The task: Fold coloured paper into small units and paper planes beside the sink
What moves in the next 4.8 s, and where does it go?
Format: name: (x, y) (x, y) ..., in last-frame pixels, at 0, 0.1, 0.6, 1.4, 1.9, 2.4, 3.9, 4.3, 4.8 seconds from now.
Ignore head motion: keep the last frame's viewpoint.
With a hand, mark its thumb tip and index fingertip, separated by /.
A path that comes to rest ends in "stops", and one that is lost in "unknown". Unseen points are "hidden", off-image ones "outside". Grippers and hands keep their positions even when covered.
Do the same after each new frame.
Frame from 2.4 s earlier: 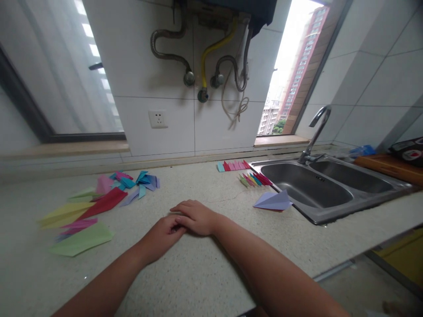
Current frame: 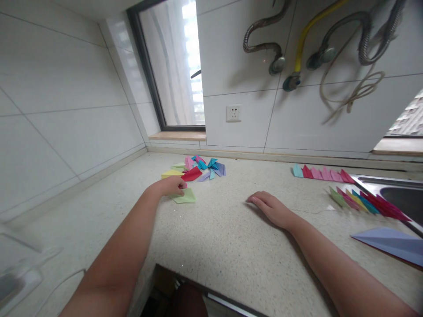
large light green paper plane: (184, 196) (189, 195) (228, 194) (264, 186) (256, 188) (257, 185) (259, 182) (262, 185) (258, 185)
left hand: (183, 195)/(179, 192) (188, 194)/(183, 191) (228, 193)/(230, 192) (255, 188)/(258, 189) (265, 206)/(262, 201) (263, 201)/(260, 196) (258, 194)/(257, 191) (257, 195)/(249, 185) (263, 202)/(260, 198)
right hand: (252, 199)/(247, 203) (253, 199)/(247, 204) (250, 203)/(245, 199) (267, 196)/(263, 192) (261, 201)/(261, 200) (263, 197)/(260, 194) (270, 197)/(261, 194) (264, 196)/(264, 192) (265, 200)/(267, 183)

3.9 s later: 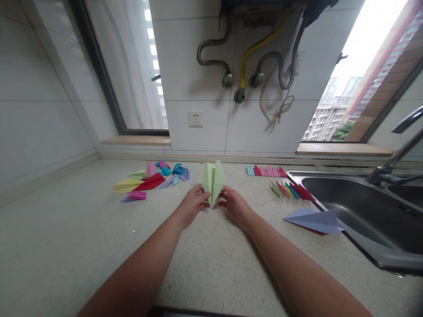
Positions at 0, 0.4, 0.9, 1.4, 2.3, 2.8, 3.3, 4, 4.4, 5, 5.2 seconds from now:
large light green paper plane: (213, 181) (217, 184) (213, 185) (216, 185) (216, 187) (215, 186) (210, 183) (219, 190) (219, 192) (215, 192) (215, 192)
left hand: (211, 193)/(212, 190) (211, 194)/(207, 186) (216, 200)/(215, 196) (214, 200)/(216, 197) (215, 200)/(217, 197) (212, 197)/(214, 193) (211, 196)/(209, 189) (215, 204)/(218, 199) (211, 200)/(215, 198) stops
right hand: (222, 194)/(215, 193) (218, 194)/(219, 190) (218, 198)/(220, 182) (220, 193)/(223, 184) (217, 198)/(216, 195) (221, 193)/(222, 189) (220, 196)/(224, 192) (219, 196)/(221, 198) (219, 196)/(217, 198) (220, 197)/(212, 192) (221, 195)/(213, 190)

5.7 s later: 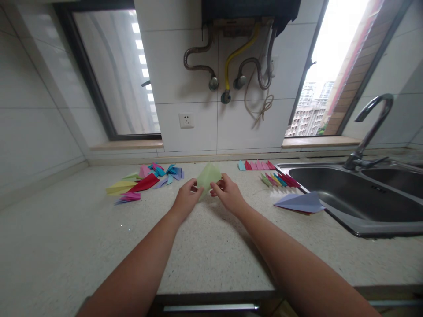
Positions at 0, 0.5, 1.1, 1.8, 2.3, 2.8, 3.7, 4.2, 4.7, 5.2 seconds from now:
large light green paper plane: (209, 179) (204, 181) (211, 183) (217, 172) (217, 172) (217, 176) (216, 182) (230, 192) (242, 204) (252, 211)
left hand: (205, 188)/(205, 186) (203, 186)/(202, 184) (209, 191)/(207, 186) (207, 186)/(209, 191) (206, 186)/(206, 189) (201, 184)/(203, 180) (202, 186)/(204, 189) (208, 191)/(209, 196) (214, 199)/(214, 204) (217, 204)/(219, 196)
right hand: (211, 184)/(213, 180) (217, 180)/(218, 182) (209, 189)/(212, 197) (218, 178)/(218, 185) (220, 177)/(219, 182) (233, 170)/(232, 167) (234, 173)/(232, 168) (242, 178)/(238, 176) (253, 195)/(249, 191) (261, 201)/(255, 197)

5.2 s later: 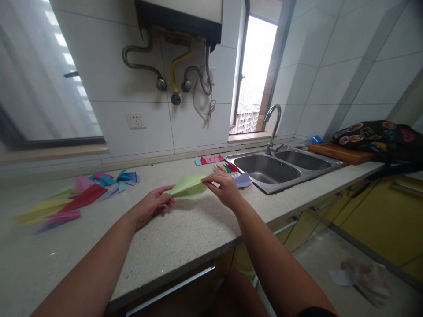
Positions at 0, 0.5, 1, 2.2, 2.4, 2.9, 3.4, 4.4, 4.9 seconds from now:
large light green paper plane: (188, 187) (230, 170) (238, 174) (234, 182) (234, 182) (229, 180) stops
left hand: (172, 195)/(176, 189) (174, 197)/(177, 189) (174, 199)/(179, 195) (175, 200)/(180, 198) (175, 200)/(179, 197) (175, 200)/(179, 198) (175, 200)/(180, 198) (156, 190)/(159, 188) (68, 201)/(68, 200)
right hand: (205, 183)/(201, 182) (244, 163)/(241, 163) (249, 166)/(247, 166) (241, 175)/(239, 176) (241, 174)/(239, 175) (243, 172)/(241, 173) (223, 174)/(220, 174) (171, 191)/(168, 186) (172, 191)/(169, 187)

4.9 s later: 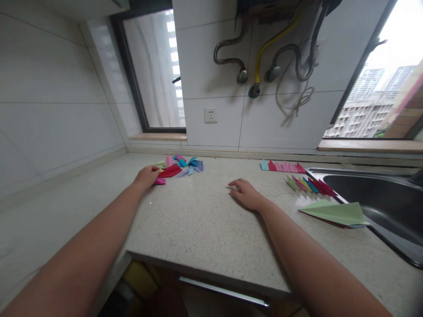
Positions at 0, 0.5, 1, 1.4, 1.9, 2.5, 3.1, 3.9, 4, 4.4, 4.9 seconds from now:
small magenta folded paper: (160, 181) (160, 181) (159, 181) (177, 177) (225, 182) (225, 186) (225, 189) (224, 186) (224, 187) (224, 187) (226, 190)
left hand: (162, 172)/(162, 172) (149, 175)/(151, 180) (155, 176)/(155, 179) (175, 170)/(176, 172) (222, 173)/(223, 174) (225, 185)/(226, 184) (224, 185)/(226, 186) (227, 191)/(226, 188) (228, 191)/(226, 188) stops
right hand: (232, 192)/(229, 186) (233, 192)/(229, 187) (232, 192)/(230, 187) (232, 193)/(229, 188) (229, 184)/(227, 187) (229, 189)/(228, 190) (229, 193)/(230, 196) (230, 190)/(230, 189) (230, 190)/(230, 189) (230, 191)/(231, 190) (230, 194)/(230, 194)

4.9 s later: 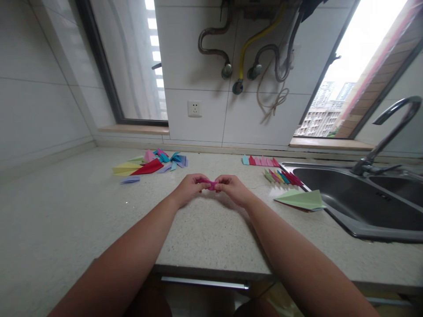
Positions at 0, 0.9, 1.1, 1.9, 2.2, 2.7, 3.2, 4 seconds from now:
right hand: (214, 187)/(214, 187) (217, 180)/(218, 179) (216, 182)/(217, 180) (215, 182)/(215, 180) (214, 183)/(213, 182) (214, 184)/(214, 184) (214, 187)/(215, 188) (214, 184)/(214, 183)

